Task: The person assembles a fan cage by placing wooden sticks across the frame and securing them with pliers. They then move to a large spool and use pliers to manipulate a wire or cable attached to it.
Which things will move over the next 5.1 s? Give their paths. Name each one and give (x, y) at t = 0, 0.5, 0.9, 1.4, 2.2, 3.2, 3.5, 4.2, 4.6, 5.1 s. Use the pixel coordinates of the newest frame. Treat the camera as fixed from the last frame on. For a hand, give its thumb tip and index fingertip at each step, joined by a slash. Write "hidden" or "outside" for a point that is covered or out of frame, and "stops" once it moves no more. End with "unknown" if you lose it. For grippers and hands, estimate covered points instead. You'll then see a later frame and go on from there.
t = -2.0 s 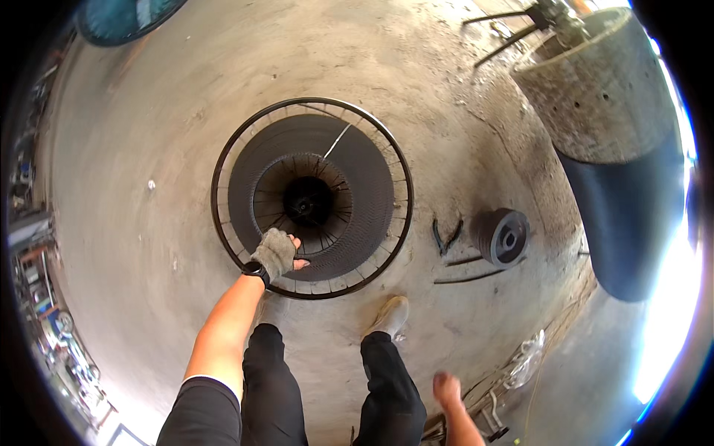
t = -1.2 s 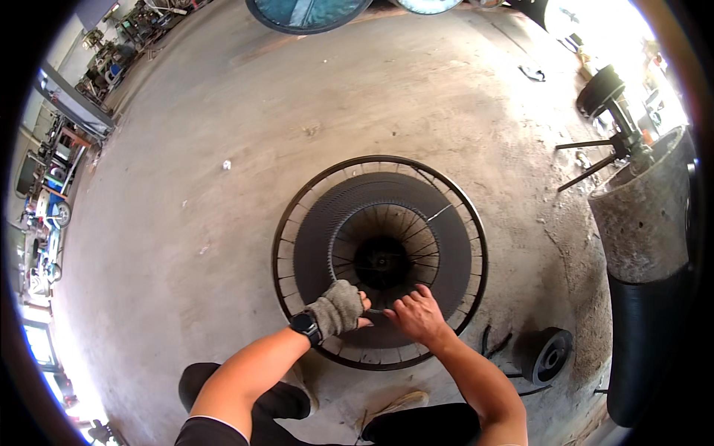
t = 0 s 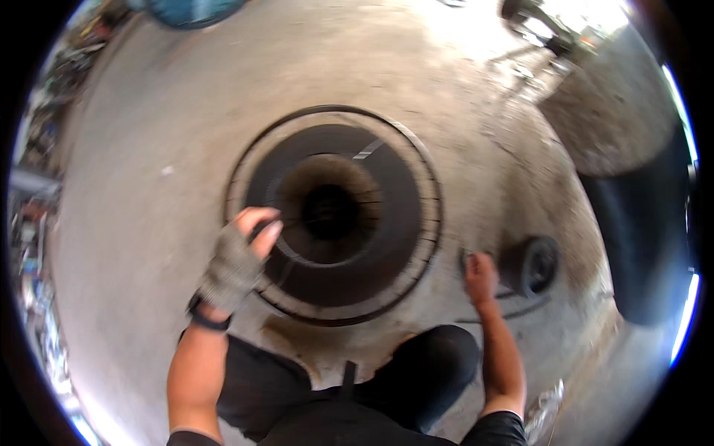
flat wooden stick: (505, 295) (505, 295) (475, 319) (454, 212) (308, 211) (324, 207) (310, 198) (300, 204) (313, 225) (325, 213)
left hand: (273, 228)/(271, 217) (338, 317)/(333, 299) (363, 339)/(355, 326) (365, 339)/(359, 332) (362, 343)/(358, 338) (364, 349)/(359, 336) (364, 343)/(360, 331) (350, 334)/(348, 328) (354, 334)/(352, 328) (358, 335)/(355, 329)
right hand: (469, 260)/(470, 257) (483, 302)/(487, 310) (494, 308)/(490, 310) (481, 249)/(476, 243) (408, 262)/(410, 264) (411, 266)/(412, 252) (417, 243)/(416, 234) (403, 168)/(398, 168) (409, 172)/(401, 171) (415, 161)/(408, 159)

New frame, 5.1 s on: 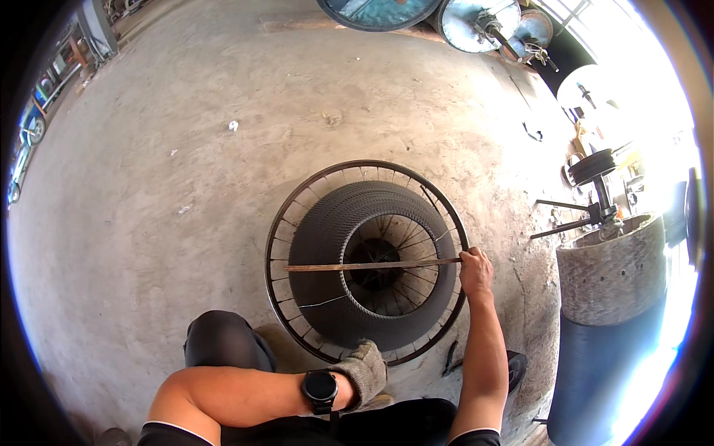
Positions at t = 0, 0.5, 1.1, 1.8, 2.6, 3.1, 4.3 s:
flat wooden stick: (446, 404) (446, 404) (446, 404) (430, 244) (392, 271) stops
large grooved metal pulley: (517, 368) (517, 368) (517, 368) (517, 368) (517, 368) (517, 368) (502, 375)
left hand: (370, 381)/(366, 375) (361, 380)/(357, 376) (360, 387)/(355, 377) (374, 382)/(371, 377) (375, 383)/(372, 378) (375, 379)/(370, 374) (367, 346)/(360, 327)
right hand: (465, 261)/(460, 257) (449, 364)/(454, 355) (421, 406)/(424, 408) (448, 325)/(443, 324) (399, 328)/(396, 332) (427, 332)/(425, 333) (490, 384)/(507, 377)

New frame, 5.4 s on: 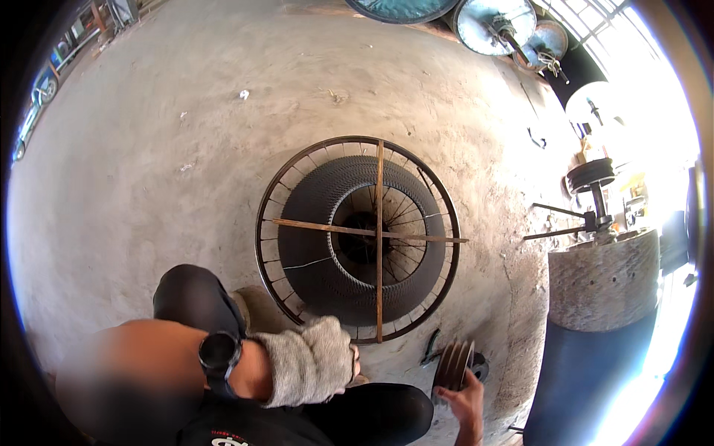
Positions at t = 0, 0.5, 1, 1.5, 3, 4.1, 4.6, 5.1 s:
large grooved metal pulley: (454, 369) (404, 228) (386, 231) (393, 233) stops
black-handled pliers: (431, 351) (431, 351) (431, 351) (431, 351) (399, 370) (425, 323) (479, 299) (449, 343)
left hand: (340, 382)/(339, 367) (302, 398)/(305, 381) (307, 387)/(304, 371) (318, 372)/(316, 356) (330, 388)/(330, 371) (332, 373)/(331, 364) (333, 372)/(331, 364) (333, 377)/(333, 370)
right hand: (437, 390)/(450, 371) (398, 279)/(401, 233) (374, 283)/(372, 246) (447, 355)/(456, 344) (380, 379)/(401, 377) (414, 327)/(429, 327) (467, 306)/(477, 309) (429, 350)/(438, 351)

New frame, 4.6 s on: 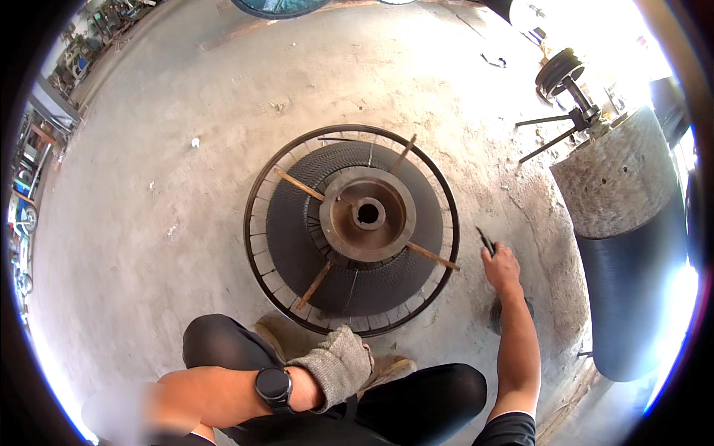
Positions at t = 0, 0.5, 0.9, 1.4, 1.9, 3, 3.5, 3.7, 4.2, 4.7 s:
black-handled pliers: (488, 243) (472, 300) (462, 280) (422, 282) (410, 287) (423, 281) (429, 302) (438, 307) (429, 292) (421, 271)
thin silver tie wire: (351, 290) (351, 290) (351, 290) (351, 290) (351, 290) (379, 271) (373, 280) (376, 276) (370, 268) (370, 268)
left hand: (358, 370)/(355, 362) (359, 374)/(358, 367) (360, 373)/(358, 365) (371, 371)/(368, 362) (374, 373)/(366, 365) (368, 363)/(362, 354) stops
right hand: (483, 254)/(495, 253) (459, 312)/(470, 309) (457, 292)/(458, 292) (440, 299)/(436, 290) (426, 311)/(427, 304) (449, 289)/(449, 281) (453, 310)/(453, 303) (451, 318)/(457, 307) (451, 308)/(445, 296) (446, 292)/(441, 279)

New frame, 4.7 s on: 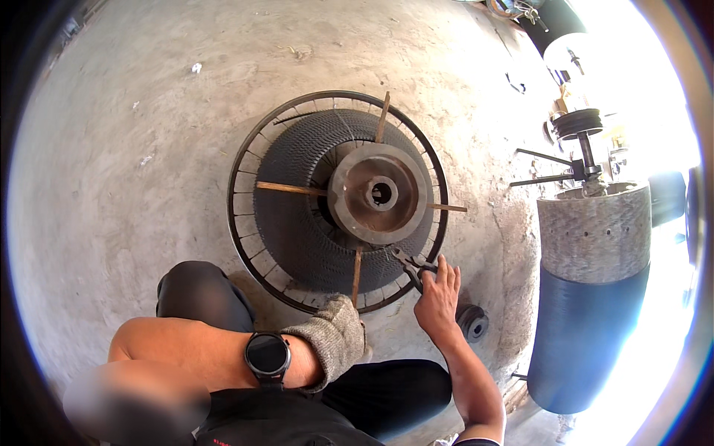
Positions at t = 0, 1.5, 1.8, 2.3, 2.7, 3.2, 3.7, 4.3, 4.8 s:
black-handled pliers: (411, 265) (404, 283) (403, 279) (421, 333) (412, 316) (412, 265) (404, 260) (407, 269) (461, 300)
thin silver tie wire: (388, 254) (388, 254) (388, 254) (388, 254) (388, 254) (388, 254) (378, 249) (379, 250) (431, 261)
right hand: (427, 291)/(425, 276) (420, 304)/(418, 292) (419, 301)/(416, 287) (437, 345)/(435, 341) (428, 328)/(425, 322) (430, 288)/(427, 273) (424, 284)/(426, 268) (421, 293)/(420, 287) (468, 327)/(471, 313)

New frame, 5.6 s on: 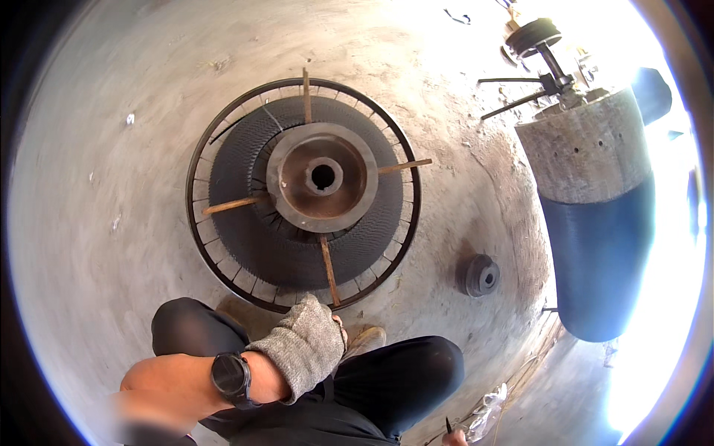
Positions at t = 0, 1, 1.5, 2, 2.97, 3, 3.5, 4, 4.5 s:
black-handled pliers: (450, 427) (397, 265) (420, 212) (451, 242) (398, 267) (400, 257) (426, 227) (382, 250) (385, 246)
left hand: (329, 348)/(329, 335) (325, 348)/(321, 341) (319, 349)/(314, 339) (318, 348)/(315, 339) (323, 355)/(322, 343) (323, 355)/(321, 343) (324, 355)/(321, 345) (332, 353)/(329, 345) (332, 354)/(331, 343)
right hand: (445, 430)/(451, 429) (412, 274)/(411, 270) (434, 220)/(434, 216) (459, 259)/(458, 253) (417, 277)/(415, 273) (417, 271)/(416, 268) (438, 243)/(436, 239) (405, 271)/(402, 260) (403, 268)/(403, 259)

